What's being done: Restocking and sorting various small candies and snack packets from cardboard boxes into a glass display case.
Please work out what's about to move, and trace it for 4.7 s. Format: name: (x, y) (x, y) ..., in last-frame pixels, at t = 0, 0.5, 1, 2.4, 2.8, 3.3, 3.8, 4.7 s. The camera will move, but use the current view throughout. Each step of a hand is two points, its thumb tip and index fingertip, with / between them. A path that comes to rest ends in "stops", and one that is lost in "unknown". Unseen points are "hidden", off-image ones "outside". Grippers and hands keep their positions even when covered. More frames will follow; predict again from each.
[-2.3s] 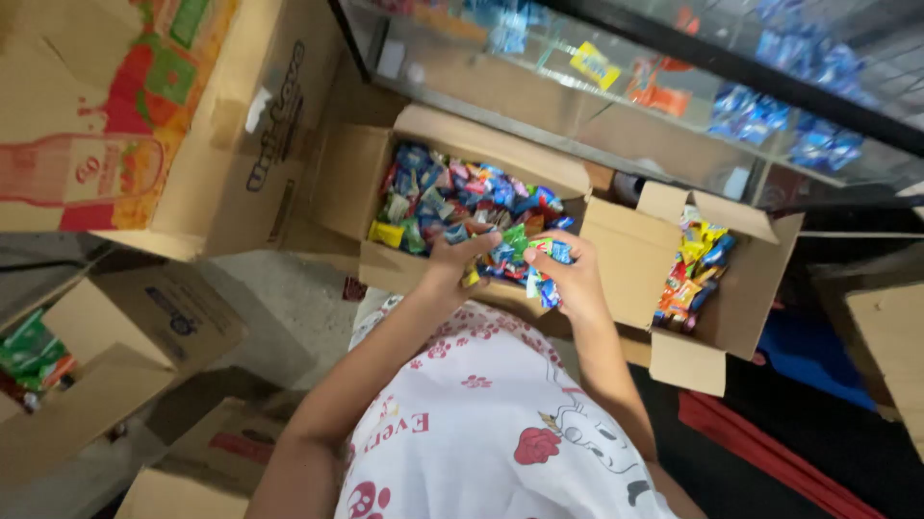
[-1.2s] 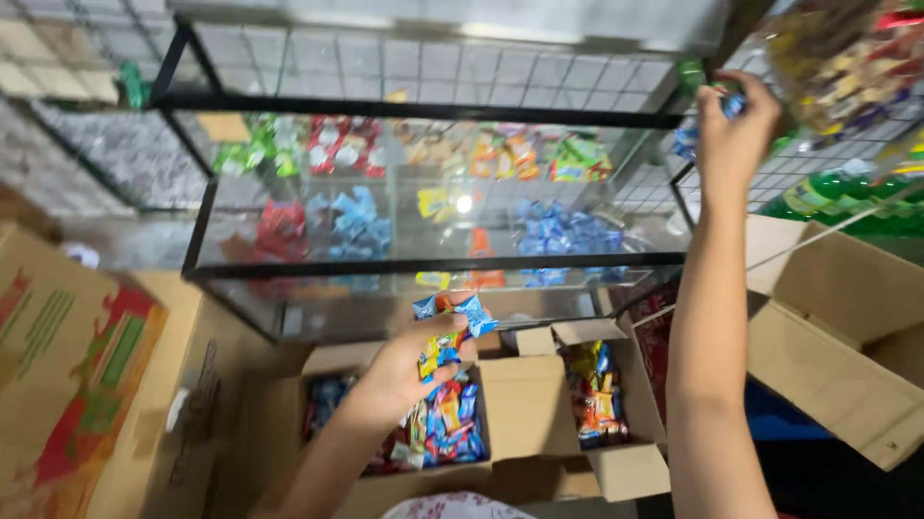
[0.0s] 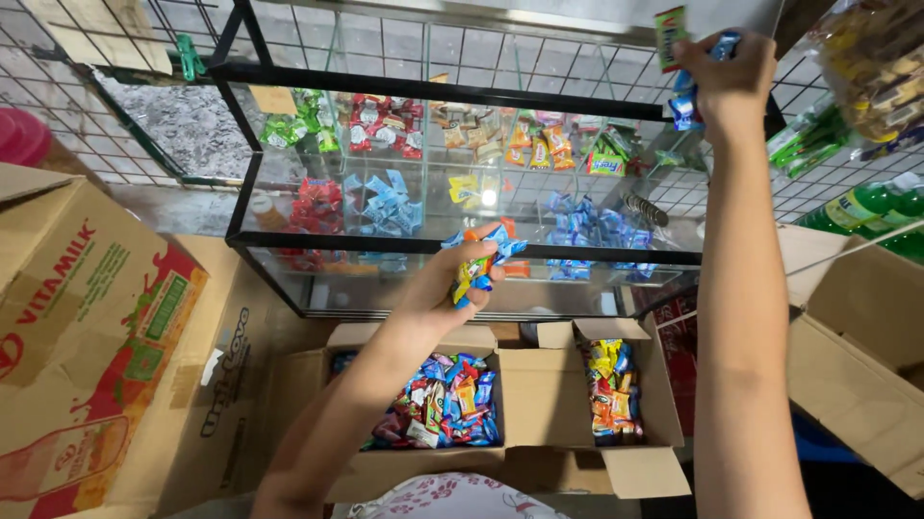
handful of blue, yellow and orange candies: (479, 259) (476, 264) (446, 350) (441, 389) (439, 385) (435, 396) (429, 400) (432, 408)
handful of blue wrapped candies: (696, 89) (710, 81) (682, 294) (600, 258) (594, 272) hidden hidden hidden
left hand: (485, 247)/(501, 226) (482, 249)/(496, 227) (448, 336)/(458, 314) (445, 368)/(450, 355) (443, 367)/(447, 353) (439, 378)/(440, 367) (436, 379)/(437, 369) (435, 387)/(440, 373)
right hand: (681, 46)/(698, 54) (711, 34)/(714, 45) (693, 261)/(673, 254) (584, 242)/(594, 238) (594, 257)/(596, 256) (499, 355)/(498, 348) (490, 348)/(490, 347) (497, 311)/(510, 305)

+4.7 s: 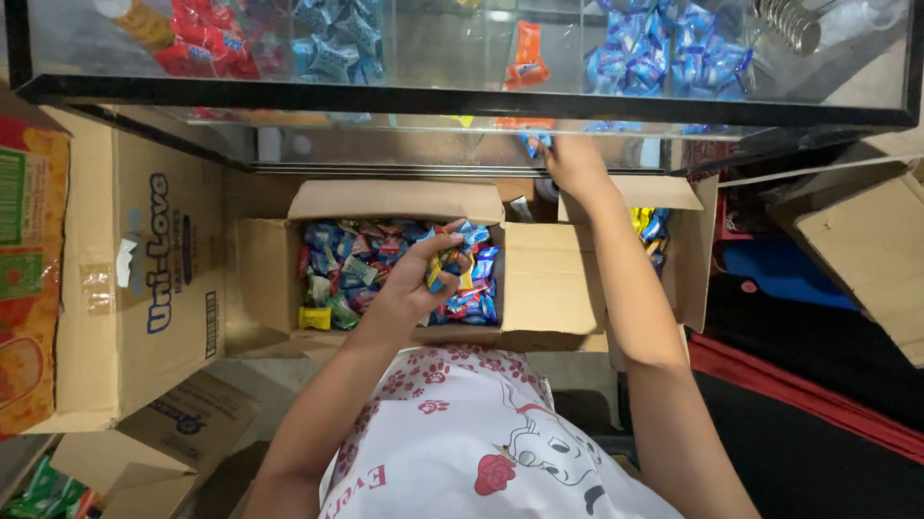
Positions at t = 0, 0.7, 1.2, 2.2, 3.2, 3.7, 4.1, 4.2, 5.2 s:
blue wrapped candy: (536, 143) (571, 181) (774, 133) hidden hidden hidden hidden hidden hidden
light blue wrapped candy: hidden hidden hidden hidden (498, 223) (489, 235) (487, 237) (487, 236) (484, 249)
left hand: (454, 238)/(460, 221) (445, 231)/(447, 217) (444, 231)/(446, 217) (438, 235)/(441, 221) (436, 231)/(437, 224) (442, 228)/(440, 219) (442, 229)/(441, 218) stops
right hand: (532, 143)/(549, 136) (584, 192)/(582, 165) (778, 110)/(806, 79) (527, 209)/(526, 206) (519, 223)/(490, 220) (509, 234)/(480, 232) (504, 238)/(476, 233) (501, 237)/(476, 232) (466, 255)/(466, 270)

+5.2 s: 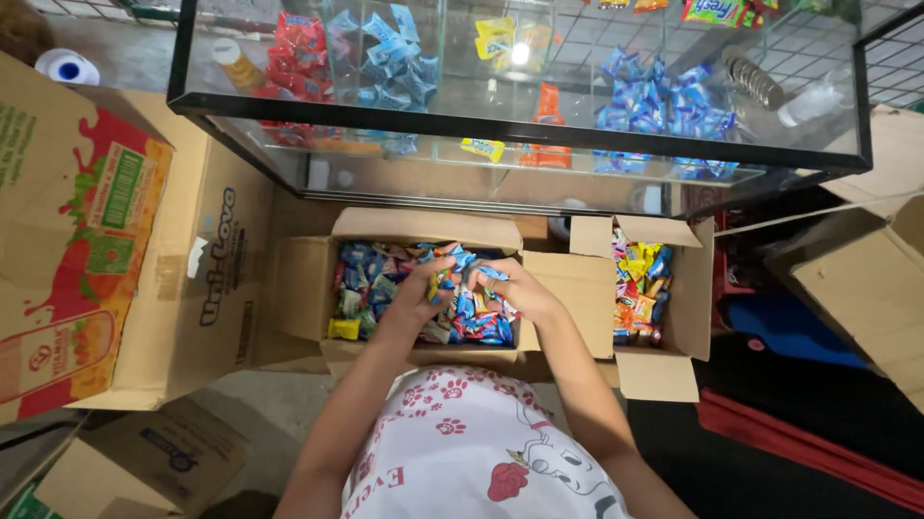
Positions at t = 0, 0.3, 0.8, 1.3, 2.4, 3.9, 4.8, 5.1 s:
left hand: (450, 260)/(454, 243) (450, 261)/(455, 245) (447, 264)/(456, 237) (468, 289)/(464, 272) (461, 275)/(457, 267) (447, 268)/(457, 247) (464, 332)/(469, 286) (476, 341)/(465, 268)
right hand: (476, 276)/(474, 291) (476, 276)/(475, 292) (490, 266)/(485, 277) (473, 267)/(471, 279) (477, 263)/(462, 265) (481, 256)/(472, 257) (590, 227)/(587, 221) (636, 135)/(644, 108)

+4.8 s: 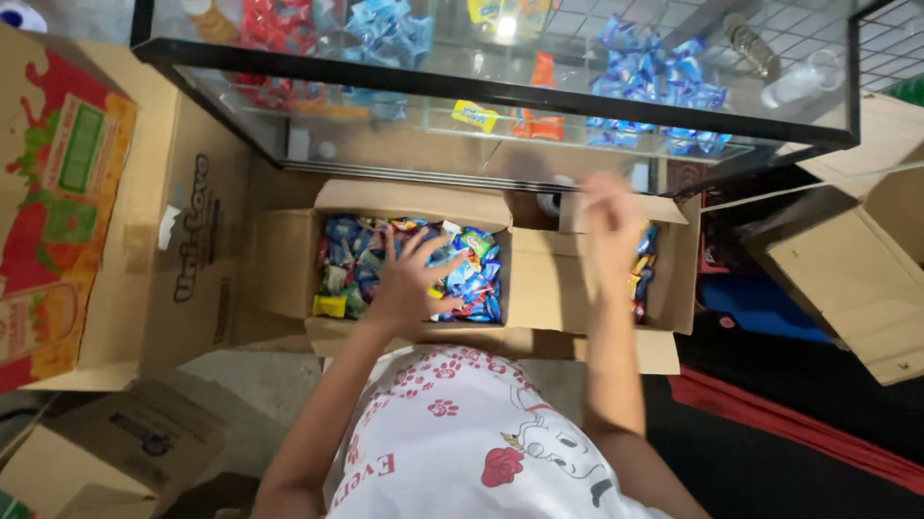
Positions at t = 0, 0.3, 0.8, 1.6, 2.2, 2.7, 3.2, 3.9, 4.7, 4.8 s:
bunch of dark blue candies: (627, 65) (627, 65) (637, 84) (668, 93) (726, 145) (774, 106) (696, 72) stops
few blue wrapped candies: hidden hidden hidden hidden (616, 129) (616, 129) (616, 129) (616, 129) (685, 137) (730, 142)
left hand: (459, 305)/(465, 258) (471, 314)/(460, 239) (469, 295)/(460, 247) (466, 292)/(458, 258) (465, 289)/(457, 256) (463, 294)/(457, 258) (466, 288)/(461, 258) stops
right hand: (591, 197)/(588, 191) (641, 101)/(650, 71) (612, 84)/(605, 73) (646, 70)/(654, 88) (739, 118)/(731, 105) (816, 113)/(804, 97) (813, 57)/(784, 40) (650, 131)/(656, 114) (650, 109)/(670, 119) (730, 99)/(728, 112)

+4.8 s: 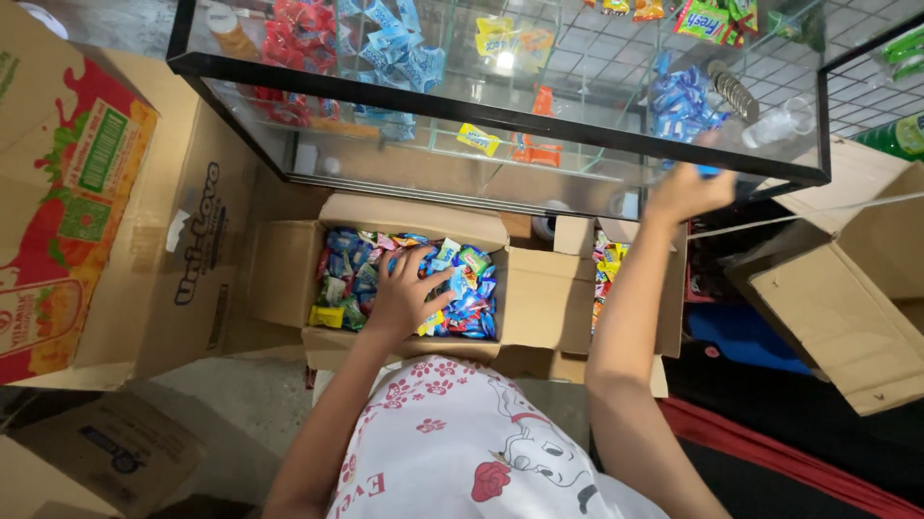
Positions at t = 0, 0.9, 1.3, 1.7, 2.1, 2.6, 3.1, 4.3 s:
handful of green and brown candy packets: hidden hidden hidden (390, 273) (403, 281) (416, 293) stops
handful of blue, red and orange candies: hidden hidden hidden hidden (472, 277) (466, 282) (484, 270) (708, 194)
left hand: (452, 296)/(450, 272) (450, 331)/(452, 254) (427, 285)/(434, 259) (407, 273)/(407, 258) (404, 268)/(400, 253) (426, 281)/(420, 274) (422, 284)/(416, 274) (418, 280)/(414, 267)
right hand: (705, 128)/(704, 141) (675, 160)/(699, 147) (442, 322)/(431, 241) (444, 298)/(439, 262) (457, 283)/(449, 263) (449, 294)/(445, 269) (466, 271)/(472, 264) (724, 183)/(725, 187)

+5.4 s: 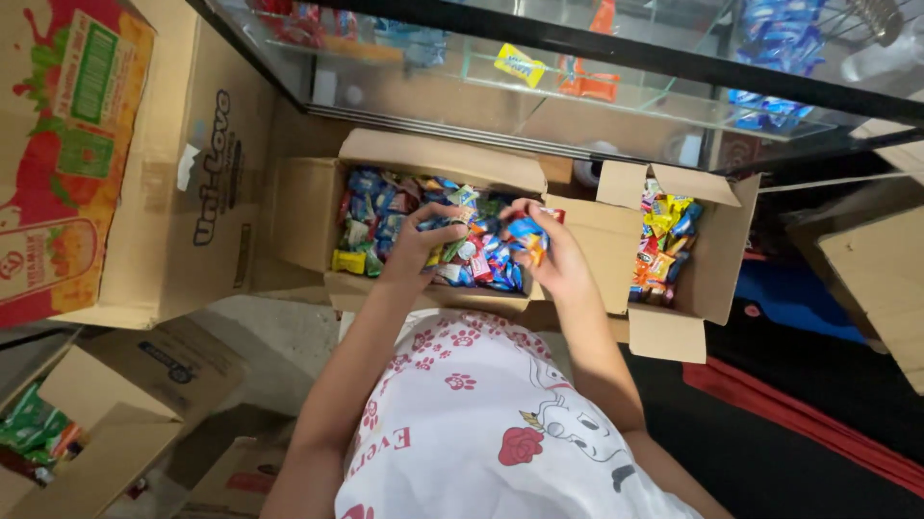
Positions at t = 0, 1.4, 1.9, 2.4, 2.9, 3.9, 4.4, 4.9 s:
handful of green and brown candy packets: (443, 242) (417, 248) (425, 237) (438, 233) (433, 226) (451, 227) (439, 239) (438, 242)
handful of blue, red and orange candies: (530, 234) (469, 223) (522, 227) (554, 225) outside outside (759, 161) (803, 137)
green Fresh candy packet: hidden hidden (495, 194) (541, 187) outside outside stops
red candy packet: hidden hidden (534, 201) (584, 204) outside outside stops
left hand: (461, 231)/(455, 218) (429, 234)/(422, 219) (436, 224)/(429, 211) (451, 223)/(443, 212) (443, 215)/(440, 200) (462, 247)/(466, 220) (451, 227)/(448, 213) (450, 228)/(446, 217)
right hand: (533, 207)/(512, 215) (465, 245)/(448, 206) (506, 216)/(511, 214) (551, 210)/(554, 210) outside outside (771, 139)/(768, 112) (819, 111)/(837, 107)

